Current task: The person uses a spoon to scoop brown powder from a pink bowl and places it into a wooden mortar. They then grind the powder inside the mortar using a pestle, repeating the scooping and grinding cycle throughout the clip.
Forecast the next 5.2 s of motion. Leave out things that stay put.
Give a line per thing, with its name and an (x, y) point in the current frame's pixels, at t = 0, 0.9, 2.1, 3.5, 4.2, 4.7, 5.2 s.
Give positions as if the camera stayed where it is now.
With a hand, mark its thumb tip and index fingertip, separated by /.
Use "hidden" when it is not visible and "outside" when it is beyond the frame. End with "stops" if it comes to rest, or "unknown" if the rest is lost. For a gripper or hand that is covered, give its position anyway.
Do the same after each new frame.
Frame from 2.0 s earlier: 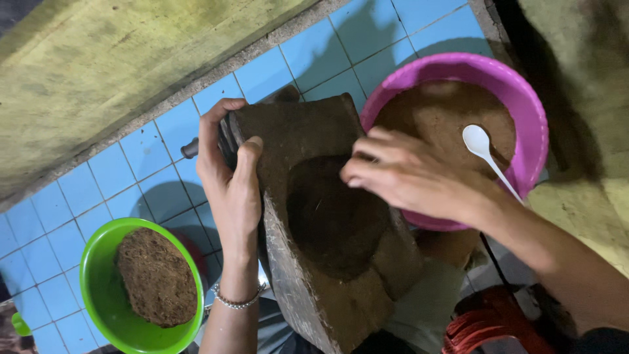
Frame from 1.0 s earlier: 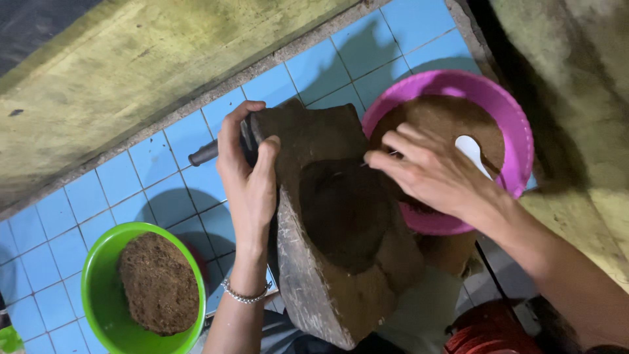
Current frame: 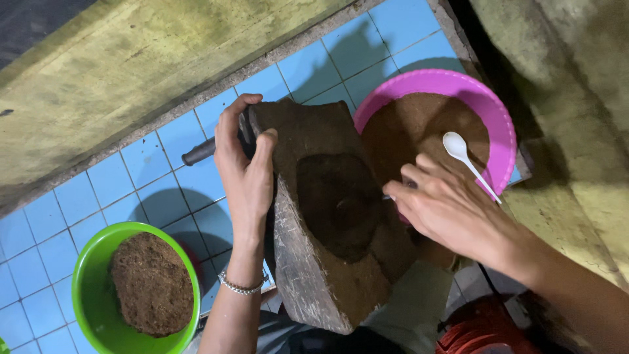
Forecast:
wooden mortar: (330, 208) (324, 210) (308, 213) (312, 206) (316, 209) stops
metal spoon: (384, 198) (414, 185) (420, 205) (354, 240) (370, 206) (386, 203) (391, 187)
left hand: (267, 137)/(261, 102) (259, 141)/(252, 112) (239, 147)/(231, 120) (251, 143)/(244, 116) (252, 143)/(245, 116) (250, 143)/(243, 116) (256, 141)/(251, 112)
right hand: (401, 200)/(397, 196) (446, 194)/(434, 180) (451, 224)/(452, 216) (381, 253)/(357, 235) (404, 205)/(378, 201) (414, 204)/(402, 194) (418, 188)/(405, 176)

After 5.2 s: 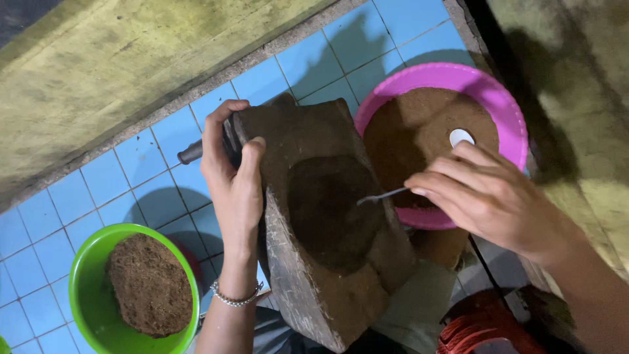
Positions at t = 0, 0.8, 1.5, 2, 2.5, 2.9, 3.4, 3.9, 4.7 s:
wooden mortar: (322, 216) (325, 214) (290, 228) (284, 233) (285, 231) (285, 232) (274, 233) stops
metal spoon: (398, 191) (373, 200) (354, 233) (343, 204) (320, 197) (317, 201) (335, 245) (368, 225) (337, 196)
left hand: (255, 145)/(249, 113) (258, 143)/(251, 109) (236, 149)/(233, 121) (224, 153)/(217, 119) (227, 152)/(217, 117) (230, 151)/(221, 114) (229, 153)/(228, 117) (229, 153)/(226, 118) (232, 151)/(222, 115)
right hand: (427, 192)/(414, 180) (386, 200)/(378, 192) (378, 245)/(378, 240) (372, 211)/(371, 208) (330, 204)/(324, 200) (323, 202)/(318, 201) (348, 251)/(338, 246) (384, 247)/(385, 244) (343, 203)/(335, 202)

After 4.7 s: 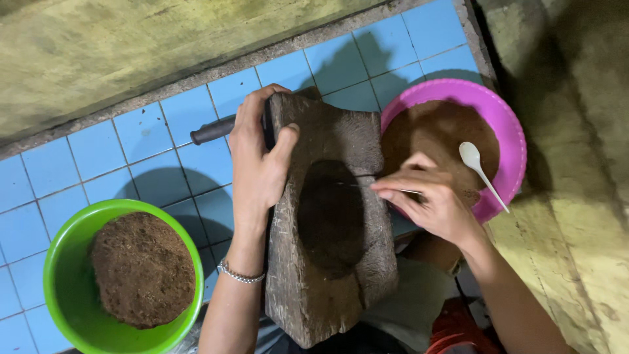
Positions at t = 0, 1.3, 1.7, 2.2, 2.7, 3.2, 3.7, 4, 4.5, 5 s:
wooden mortar: (326, 216) (341, 215) (340, 214) (338, 216) (341, 214) (349, 213) (356, 211) stops
metal spoon: (375, 187) (413, 219) (392, 216) (391, 193) (393, 204) (371, 181) (386, 174) (393, 190) (389, 208) (437, 196)
left hand: (293, 129)/(287, 92) (316, 129)/(307, 90) (312, 129)/(304, 90) (309, 129)/(302, 88) (314, 130)/(305, 90) (321, 128)/(313, 88) (327, 128)/(318, 86) (333, 128)/(324, 86) stops
right hand: (382, 195)/(373, 193) (428, 220)/(419, 220) (406, 218)/(397, 220) (406, 199)/(399, 196) (410, 215)/(399, 208) (372, 187)/(363, 184) (390, 181)/(380, 178) (396, 194)/(386, 197) (397, 202)/(393, 209) (452, 188)/(438, 195)

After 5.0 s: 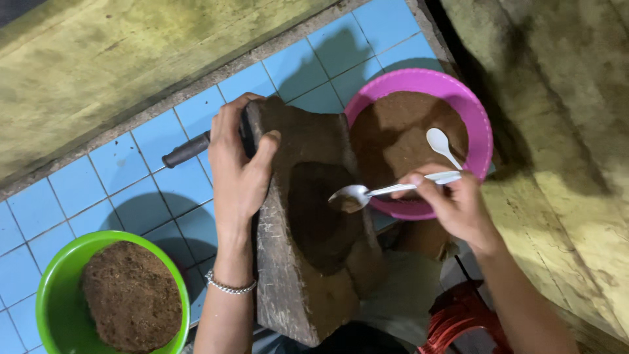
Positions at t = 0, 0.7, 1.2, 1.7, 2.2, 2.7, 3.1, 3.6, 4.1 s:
wooden mortar: (313, 216) (319, 218) (309, 220) (305, 219) (305, 217) (307, 216) (309, 217) (303, 219) (295, 220)
metal spoon: (395, 188) (465, 193) (341, 257) (344, 233) (354, 258) (387, 238) (342, 180) (356, 170) (364, 224)
left hand: (275, 135)/(261, 96) (270, 138)/(261, 105) (263, 140)/(256, 106) (262, 140)/(255, 107) (264, 139)/(258, 105) (275, 135)/(260, 98) (278, 136)/(261, 97) (276, 139)/(260, 100) (257, 141)/(250, 106)
right hand: (407, 178)/(397, 187) (485, 206)/(477, 199) (347, 276)/(346, 267) (347, 243)/(347, 233) (364, 270)/(362, 255) (395, 244)/(387, 243) (353, 186)/(345, 184) (367, 178)/(356, 172) (376, 226)/(373, 228)

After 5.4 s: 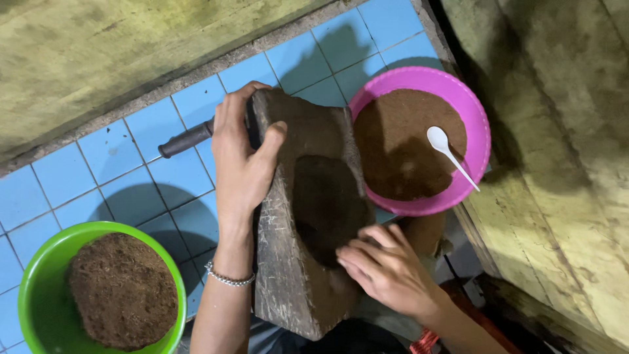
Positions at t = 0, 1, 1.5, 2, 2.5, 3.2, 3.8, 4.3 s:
wooden mortar: (311, 210) (295, 215) (299, 214) (303, 212) (311, 213) (322, 213) stops
metal spoon: (339, 252) (336, 166) (345, 187) (354, 203) (416, 187) (480, 189) (354, 236) (373, 221)
left hand: (277, 128)/(269, 92) (248, 132)/(238, 95) (256, 132)/(246, 94) (261, 130)/(250, 92) (269, 128)/(254, 88) (275, 128)/(267, 95) (278, 128)/(271, 92) (283, 127)/(277, 91)
right hand: (342, 257)/(343, 255) (349, 167)/(337, 168) (355, 183)/(351, 190) (363, 196)/(360, 206) (429, 176)/(416, 183) (495, 198)/(487, 192) (358, 247)/(357, 239) (380, 232)/(379, 224)

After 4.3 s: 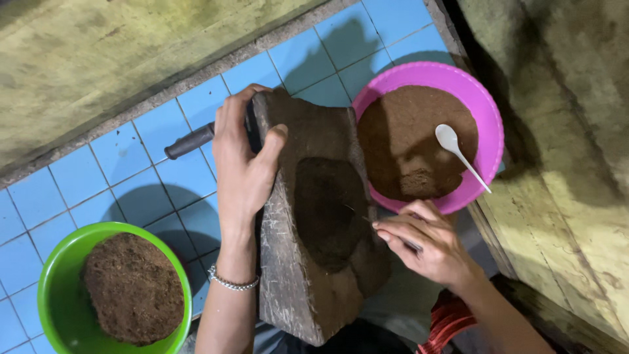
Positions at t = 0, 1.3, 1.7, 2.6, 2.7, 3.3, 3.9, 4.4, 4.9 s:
wooden mortar: (316, 214) (315, 213) (309, 213) (312, 215) (313, 215) (308, 215) (301, 219) (300, 216) (304, 215)
metal spoon: (375, 224) (342, 165) (376, 193) (352, 267) (352, 254) (349, 258) (346, 245) (360, 201) (355, 182)
left hand: (277, 132)/(271, 94) (279, 129)/(263, 88) (274, 130)/(258, 88) (276, 131)/(269, 96) (276, 131)/(268, 94) (264, 134)/(258, 96) (252, 136)/(244, 105) (252, 133)/(238, 95) (258, 131)/(243, 93)
right hand: (383, 235)/(381, 227) (361, 170)/(348, 168) (393, 199)/(382, 196) (360, 286)/(357, 268) (355, 269)/(355, 258) (353, 276)/(354, 263) (352, 264)/(348, 251) (371, 209)/(362, 203) (367, 193)/(357, 187)

